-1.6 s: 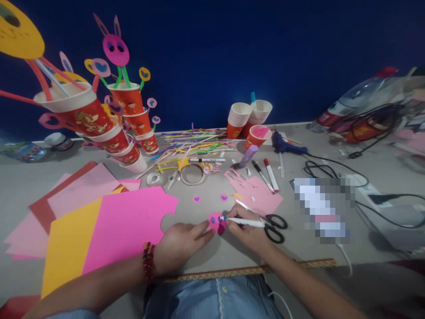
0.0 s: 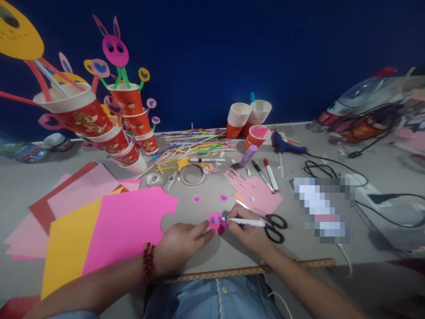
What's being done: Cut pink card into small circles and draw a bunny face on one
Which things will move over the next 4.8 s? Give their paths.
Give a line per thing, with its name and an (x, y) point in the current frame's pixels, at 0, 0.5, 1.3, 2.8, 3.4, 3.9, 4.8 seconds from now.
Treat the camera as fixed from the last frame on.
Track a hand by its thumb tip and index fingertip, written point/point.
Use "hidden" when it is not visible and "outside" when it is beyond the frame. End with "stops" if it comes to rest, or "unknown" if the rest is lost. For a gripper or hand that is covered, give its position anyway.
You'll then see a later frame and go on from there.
white marker with blue band: (244, 222) (245, 222) (245, 221) (246, 222) (256, 214) (253, 222) (232, 246)
left hand: (194, 241)/(212, 232) (193, 240)/(212, 232) (193, 240)/(212, 232) (195, 242)/(212, 232) (191, 236)/(213, 227) (200, 233)/(207, 216) (228, 288)/(231, 233)
right hand: (230, 219)/(233, 225) (229, 219)/(232, 225) (230, 219)/(234, 225) (231, 219)/(234, 226) (237, 207)/(240, 210) (239, 222)/(238, 227) (223, 247)/(228, 250)

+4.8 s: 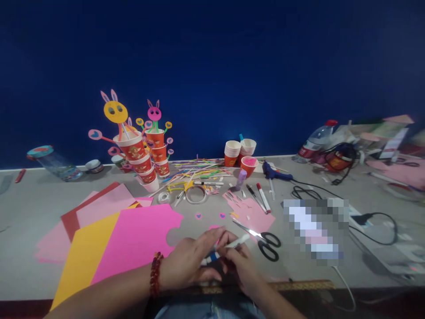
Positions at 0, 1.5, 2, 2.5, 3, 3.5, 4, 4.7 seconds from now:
white marker with blue band: (226, 249) (216, 192) (212, 196) stops
black pen: (256, 198) (253, 194) (266, 207) (246, 229) (234, 223) (235, 229) stops
left hand: (222, 282)/(223, 229) (213, 198)/(219, 193) (201, 243)/(213, 239) (212, 268)/(218, 253) stops
right hand: (218, 246)/(222, 252) (259, 200)/(257, 195) (268, 202)/(261, 200) (235, 219)/(230, 222) (219, 224)/(219, 225) (220, 227)/(222, 231) stops

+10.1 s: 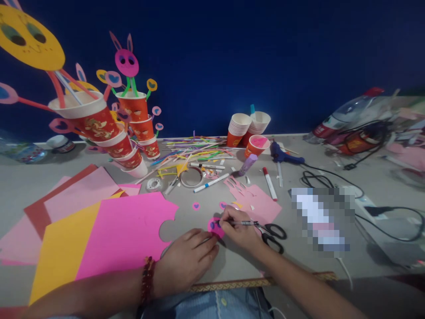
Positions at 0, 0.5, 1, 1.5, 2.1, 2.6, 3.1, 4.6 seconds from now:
black pen: (238, 222) (238, 222) (239, 221) (239, 221) (249, 217) (246, 221) stops
right hand: (223, 221)/(226, 226) (223, 221)/(226, 226) (224, 219)/(227, 224) (223, 220)/(226, 225) (231, 218)/(234, 223) stops

